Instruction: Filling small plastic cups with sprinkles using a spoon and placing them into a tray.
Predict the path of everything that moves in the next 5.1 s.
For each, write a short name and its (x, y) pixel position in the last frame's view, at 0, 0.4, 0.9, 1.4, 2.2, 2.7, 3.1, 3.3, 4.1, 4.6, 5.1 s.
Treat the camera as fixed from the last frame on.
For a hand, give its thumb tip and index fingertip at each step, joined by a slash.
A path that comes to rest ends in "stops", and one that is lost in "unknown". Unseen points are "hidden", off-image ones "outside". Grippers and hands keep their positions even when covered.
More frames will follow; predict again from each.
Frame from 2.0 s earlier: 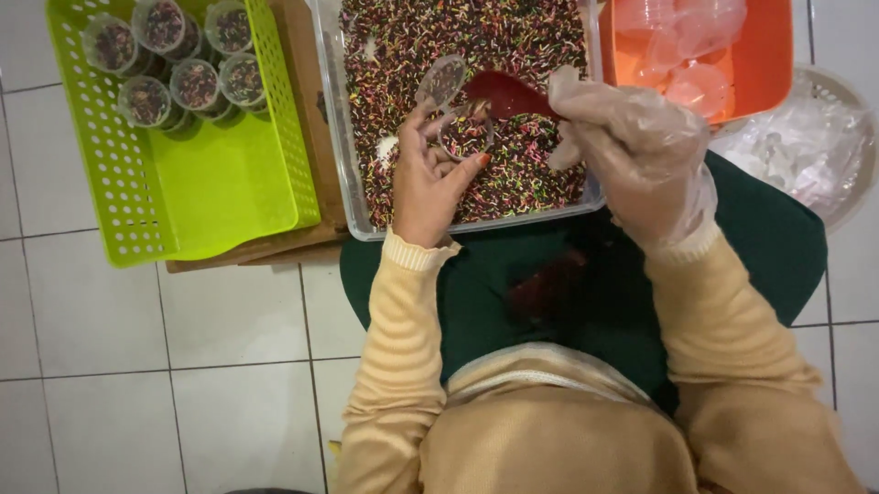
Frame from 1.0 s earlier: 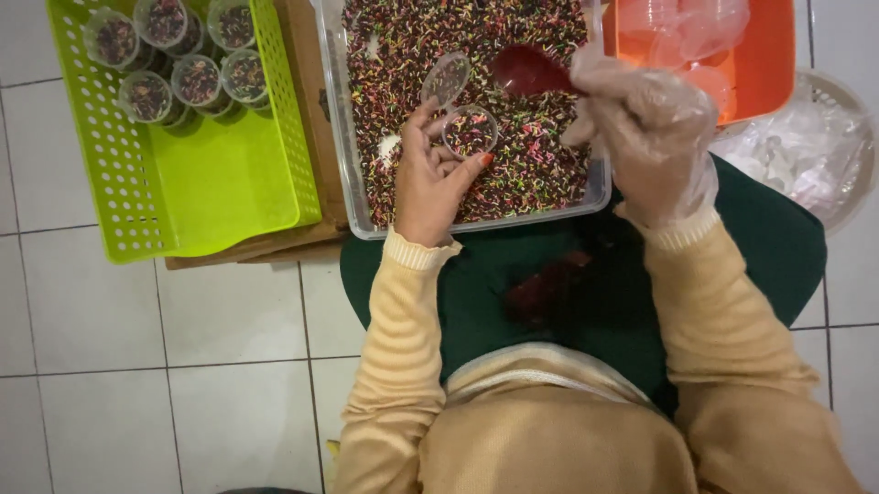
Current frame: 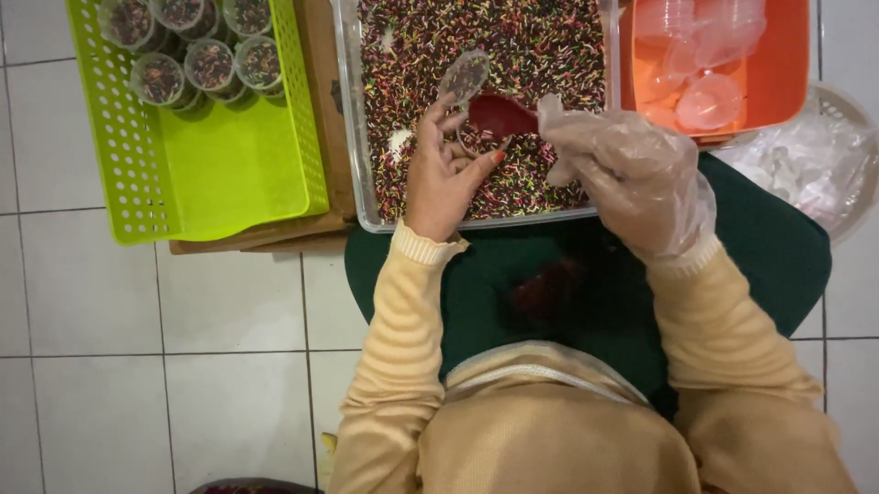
dark red plastic spoon: (515, 118) (547, 95) (615, 97) (625, 112) (571, 142) (573, 129) (596, 125) (576, 142) (530, 174) (584, 114) (556, 144)
small clear plastic cup with hinged lid: (482, 130) (482, 130) (477, 128) (485, 129) (452, 166) (481, 137) (479, 137) (482, 136) (484, 132) stops
left hand: (501, 154)/(452, 95) (500, 154)/(451, 96) (492, 148)/(440, 93) (501, 153)/(452, 95) (479, 192)/(424, 138) (507, 160)/(456, 107) (503, 159)/(451, 106) (509, 161)/(459, 106) (515, 158)/(465, 102) (506, 157)/(454, 103) (509, 161)/(458, 106)
right hand: (565, 140)/(554, 130) (597, 114)/(589, 106) (671, 107)/(635, 114) (691, 109)/(655, 121) (600, 146)/(585, 128) (635, 139)/(593, 139) (652, 108)/(622, 124) (637, 138)/(610, 143) (577, 181)/(557, 177) (621, 133)/(605, 116) (599, 154)/(591, 138)

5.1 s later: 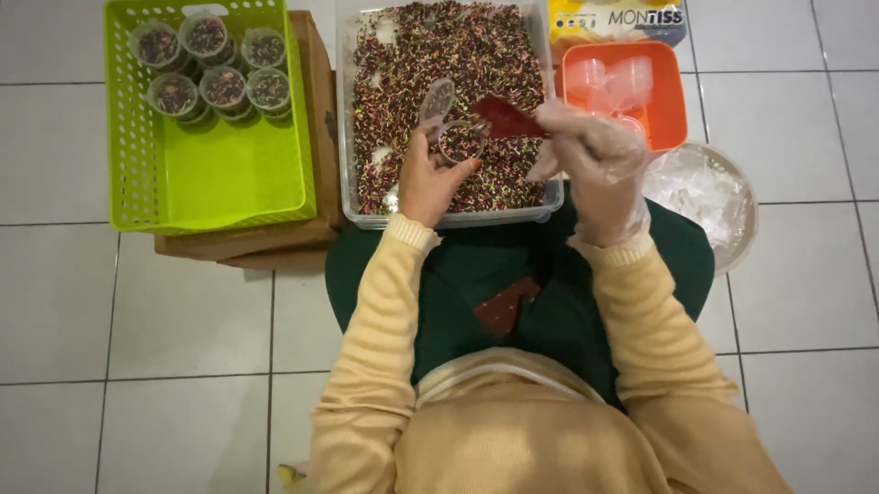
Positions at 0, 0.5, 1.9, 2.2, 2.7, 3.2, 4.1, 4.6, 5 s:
small clear plastic cup with hinged lid: (461, 141) (457, 143) (457, 147) (457, 147) (458, 147) (482, 149) (566, 191) (500, 175) (506, 189)
left hand: (479, 164)/(438, 122) (476, 163)/(437, 124) (475, 164)/(441, 127) (475, 163)/(440, 129) (475, 166)/(445, 124) (486, 178)/(458, 111) (508, 200)/(500, 148) (463, 180)/(454, 138) (480, 186)/(468, 159)
right hand: (547, 130)/(541, 116) (550, 121)/(540, 115) (550, 121)/(537, 130) (550, 125)/(534, 128) (546, 123)/(530, 124) (522, 142)/(522, 124) (595, 188)/(574, 181) (511, 174)/(500, 136) (500, 178)/(488, 161)

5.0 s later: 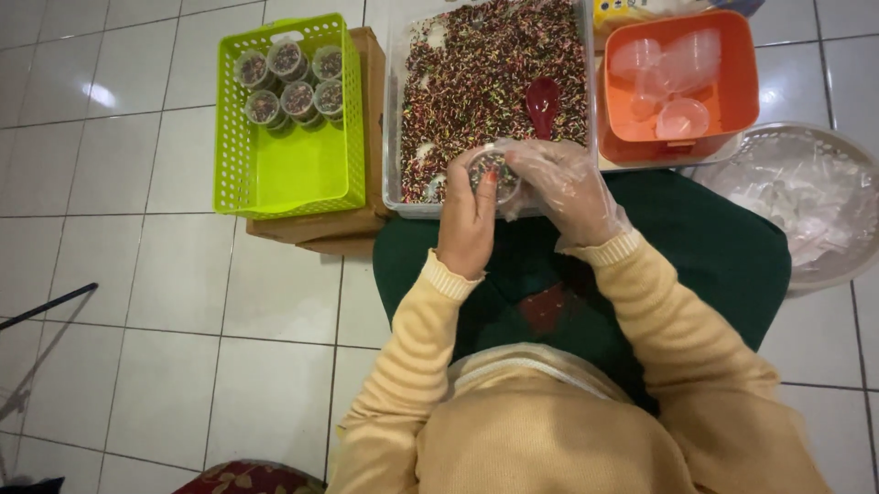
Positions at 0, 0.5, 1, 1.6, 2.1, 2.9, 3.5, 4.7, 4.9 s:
small clear plastic cup with hinged lid: (494, 176) (513, 188) (433, 149) (286, 78) (298, 49) (293, 50) stops
small clear plastic cup with hinged lid: hidden hidden hidden hidden hidden hidden hidden (689, 84) (657, 117)
left hand: (490, 176)/(483, 151) (503, 187)/(499, 149) (412, 154)/(416, 126) (265, 83)/(261, 68) (317, 50)/(314, 37) (334, 40)/(311, 31) (502, 115)/(495, 92) (656, 91)/(647, 61) (648, 84)/(660, 82)
right hand: (494, 167)/(485, 151) (502, 167)/(494, 158) (516, 158)/(501, 157) (524, 138)/(501, 130) (517, 148)/(497, 143) (520, 153)/(499, 150) (719, 24)/(707, 46) (764, 34)/(759, 48) (740, 43)/(735, 57)

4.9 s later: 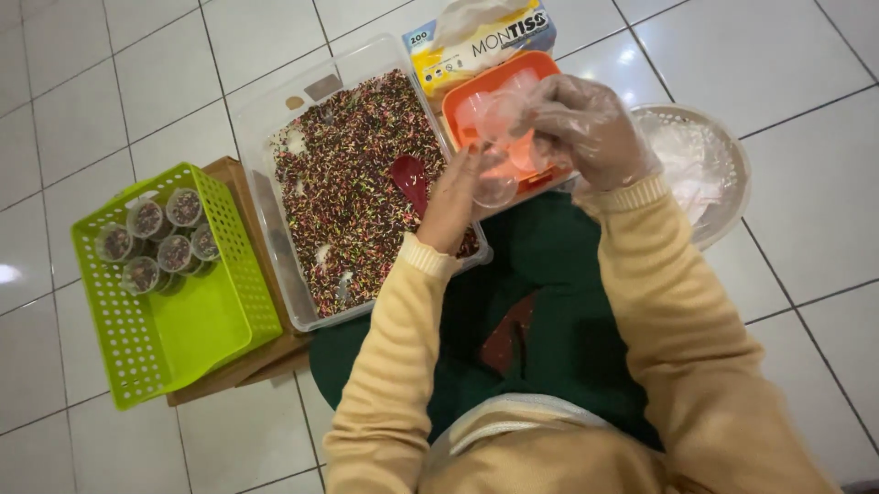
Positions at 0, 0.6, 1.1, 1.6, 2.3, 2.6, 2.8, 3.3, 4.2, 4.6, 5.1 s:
dark red plastic spoon: (416, 189) (416, 189) (416, 189) (416, 189) (416, 189) (416, 189) (416, 189) (416, 189) (412, 164) (404, 165) (350, 207)
small clear plastic cup with hinged lid: (494, 181) (405, 248) (422, 268) (486, 253) (452, 283) (413, 261) (331, 239) (309, 235) (330, 231) (340, 226) (349, 221)
crumpled white tissue: hidden hidden (692, 178) (496, 281) (468, 302) (561, 189) (659, 137) hidden hidden hidden hidden
left hand: (476, 154)/(491, 142) (377, 231)/(406, 207) (389, 252)/(420, 232) (451, 251)/(483, 233) (448, 291)/(453, 253) (397, 273)/(418, 236) (300, 243)/(323, 210) (272, 243)/(291, 210) (295, 238)/(313, 209) (310, 230)/(323, 206) (324, 224)/(334, 205)
right hand: (526, 109)/(527, 123) (641, 163)/(667, 137) (704, 158)/(691, 150) (522, 267)/(520, 249) (457, 312)/(467, 301) (568, 195)/(568, 200) (656, 137)/(683, 110) (470, 204)/(471, 191) (433, 159)/(434, 163) (422, 156)/(425, 166) (393, 175)/(379, 173)

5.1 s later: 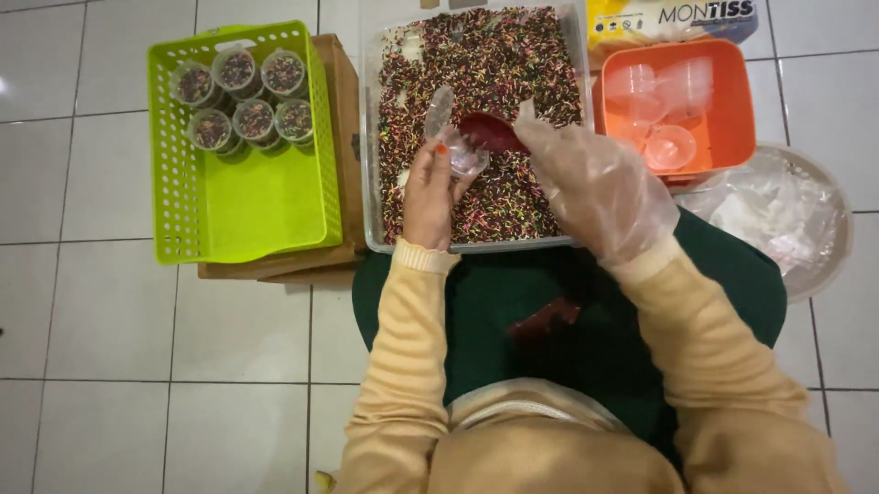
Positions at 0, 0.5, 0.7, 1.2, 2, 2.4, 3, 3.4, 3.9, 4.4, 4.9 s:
dark red plastic spoon: (497, 136) (553, 127) (557, 118) (549, 107) (574, 83) (551, 124) (523, 121) (549, 123) (547, 110) (522, 127) (542, 119)
small clear plastic cup with hinged lid: (466, 151) (464, 152) (467, 153) (469, 149) (467, 150) (467, 151) (470, 152) (472, 152) (478, 161) stops
left hand: (444, 144)/(452, 128) (443, 144)/(449, 134) (447, 144)/(452, 134) (454, 151)/(454, 131) (451, 152)/(450, 133) (451, 150)/(448, 131) (458, 152)/(457, 133) (455, 152)/(455, 135) (454, 153)/(471, 142) (458, 156)/(470, 144) (461, 157)/(471, 149)
right hand: (575, 117)/(556, 109) (577, 130)/(563, 123) (585, 127)/(571, 117) (579, 107)/(572, 109) (588, 87)/(591, 72) (583, 111)/(567, 110) (562, 127)/(547, 119) (579, 119)/(561, 117) (574, 107)/(565, 107) (567, 125)/(551, 122) (567, 116)/(554, 116)

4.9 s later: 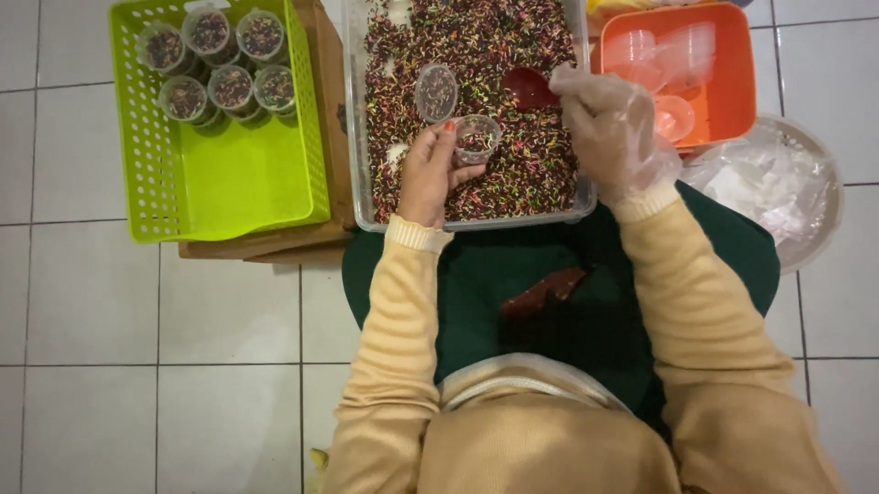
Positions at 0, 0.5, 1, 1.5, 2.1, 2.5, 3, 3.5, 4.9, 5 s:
dark red plastic spoon: (538, 91) (522, 88) (542, 94) (542, 80) (523, 90) (541, 93) (545, 89) (519, 102) (530, 96) (513, 101)
right hand: (564, 87)/(550, 87) (560, 88)/(552, 92) (583, 88)/(560, 93) (563, 77)/(561, 83) (562, 89)/(553, 93) (580, 86)/(560, 89) (564, 82)/(563, 90) (566, 94)/(551, 94) (576, 96)/(555, 99) (557, 103)/(549, 98)

